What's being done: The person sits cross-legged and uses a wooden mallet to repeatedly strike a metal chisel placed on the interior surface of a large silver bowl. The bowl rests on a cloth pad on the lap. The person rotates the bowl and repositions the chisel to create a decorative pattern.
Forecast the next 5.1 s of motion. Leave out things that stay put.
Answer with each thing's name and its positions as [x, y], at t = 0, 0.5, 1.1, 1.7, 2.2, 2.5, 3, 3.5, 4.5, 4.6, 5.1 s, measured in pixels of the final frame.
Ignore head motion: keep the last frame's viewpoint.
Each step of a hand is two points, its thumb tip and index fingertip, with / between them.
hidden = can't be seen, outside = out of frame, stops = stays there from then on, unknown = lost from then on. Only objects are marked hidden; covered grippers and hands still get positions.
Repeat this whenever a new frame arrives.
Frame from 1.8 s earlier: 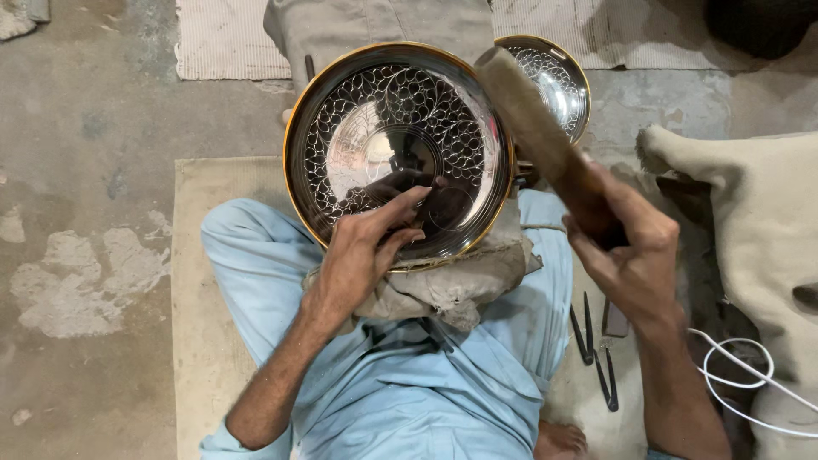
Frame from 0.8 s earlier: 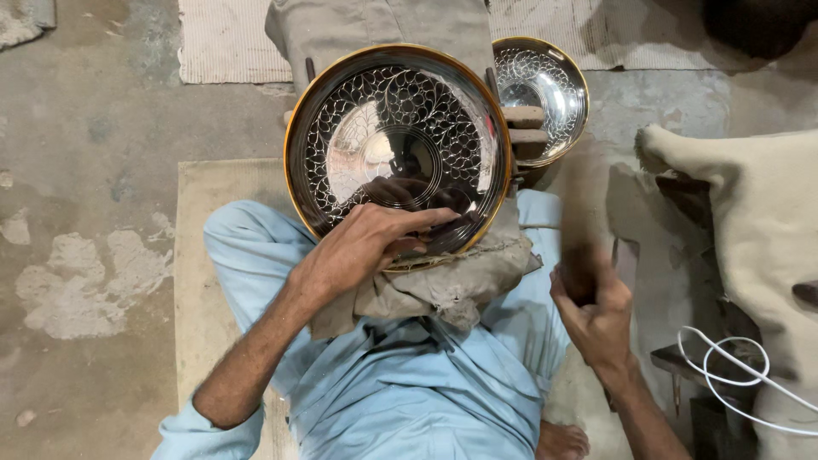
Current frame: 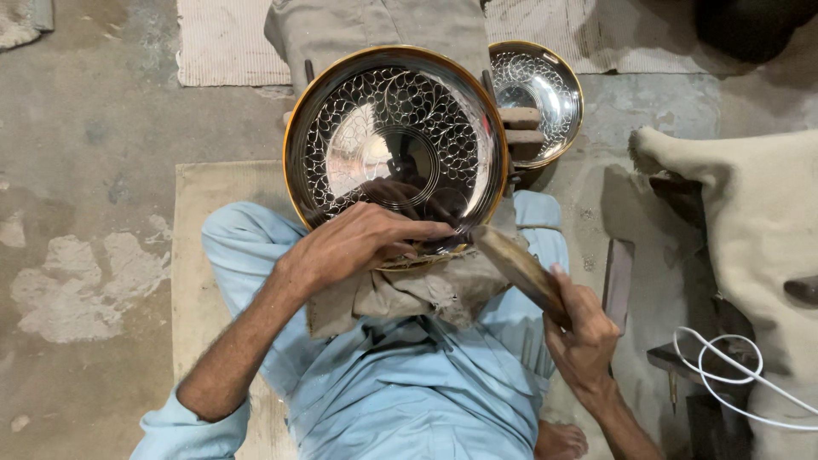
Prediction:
wooden mallet stick: [527, 275] [621, 304] [540, 240] [567, 148] [496, 145] [487, 99] [455, 118] [437, 109] [500, 128] [505, 127] [532, 133]
small metal chisel: [437, 238] [424, 208] [441, 227] [425, 209] [405, 199] [393, 194] [372, 203] [377, 200] [408, 199] [410, 201] [417, 206]
left hand: [408, 241]/[454, 223] [414, 229]/[431, 179] [413, 236]/[457, 216] [410, 234]/[429, 188] [405, 221]/[399, 172] [395, 216]/[383, 171] [394, 218]/[359, 180] [396, 219]/[362, 176] [404, 224]/[402, 179] [401, 224]/[404, 179] [407, 232]/[420, 183]
right hand: [549, 310]/[568, 272] [533, 310]/[556, 284] [544, 271]/[568, 253] [548, 227]/[589, 168] [554, 189]/[546, 133] [538, 163]/[530, 101] [513, 139]/[480, 81] [514, 129]/[473, 76] [564, 182]/[557, 120] [565, 194]/[559, 130] [558, 208]/[559, 151]

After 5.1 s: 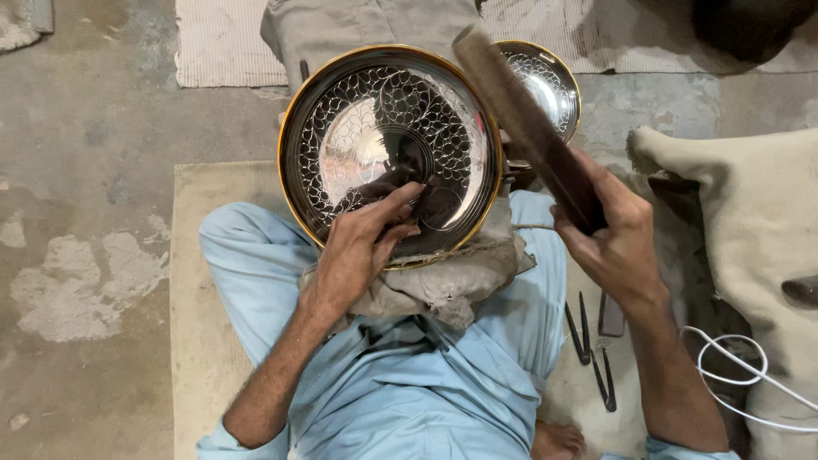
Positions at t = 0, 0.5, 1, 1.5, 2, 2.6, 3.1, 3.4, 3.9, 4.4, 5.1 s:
wooden mallet stick: [532, 133] [537, 153] [549, 180] [558, 215] [562, 243] [624, 286] [574, 246] [544, 227] [524, 245] [525, 207] [487, 79]
small metal chisel: [417, 206] [425, 209] [428, 212] [433, 218] [435, 222] [423, 205] [438, 225] [436, 214] [444, 229] [434, 215] [402, 188]
left hand: [407, 232]/[420, 183] [413, 234]/[428, 187] [417, 239]/[437, 191] [412, 240]/[444, 197] [404, 246]/[445, 202] [416, 230]/[429, 180] [421, 239]/[459, 207] [424, 233]/[458, 194] [419, 229]/[465, 212] [405, 227]/[446, 190] [399, 213]/[395, 166]
right hand: [558, 208]/[560, 151] [559, 227]/[562, 171] [557, 247]/[565, 191] [556, 266]/[560, 216] [555, 285]/[564, 249] [527, 306]/[551, 282] [536, 281]/[553, 262] [531, 278]/[560, 257] [538, 279]/[561, 259] [542, 257]/[565, 230] [525, 172]/[521, 95]

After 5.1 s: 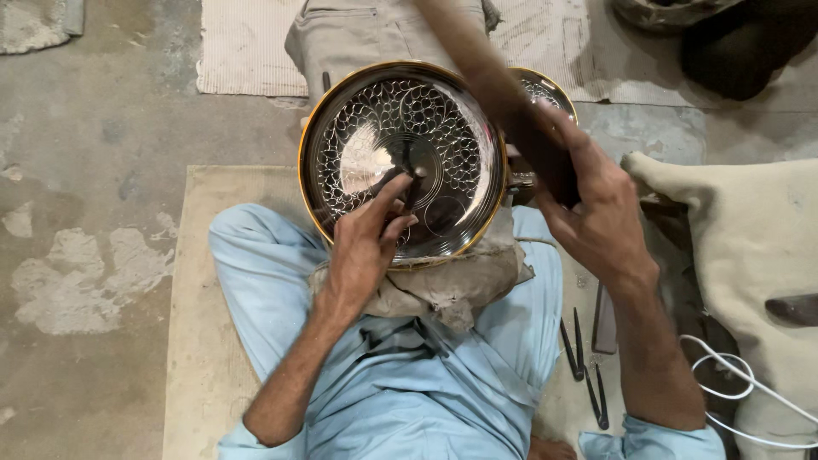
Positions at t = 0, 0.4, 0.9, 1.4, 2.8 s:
wooden mallet stick: [501, 96] [488, 162] [454, 136] [457, 149] [517, 167]
small metal chisel: [412, 195] [389, 198] [379, 202] [379, 206] [405, 201]
left hand: [407, 219]/[406, 174] [401, 216]/[378, 173] [400, 215]/[364, 173] [399, 215]/[364, 186] [408, 221]/[396, 171]
right hand: [532, 184]/[533, 112] [521, 171]/[480, 113] [512, 167]/[477, 104] [496, 139]/[461, 98] [559, 174]/[533, 128]

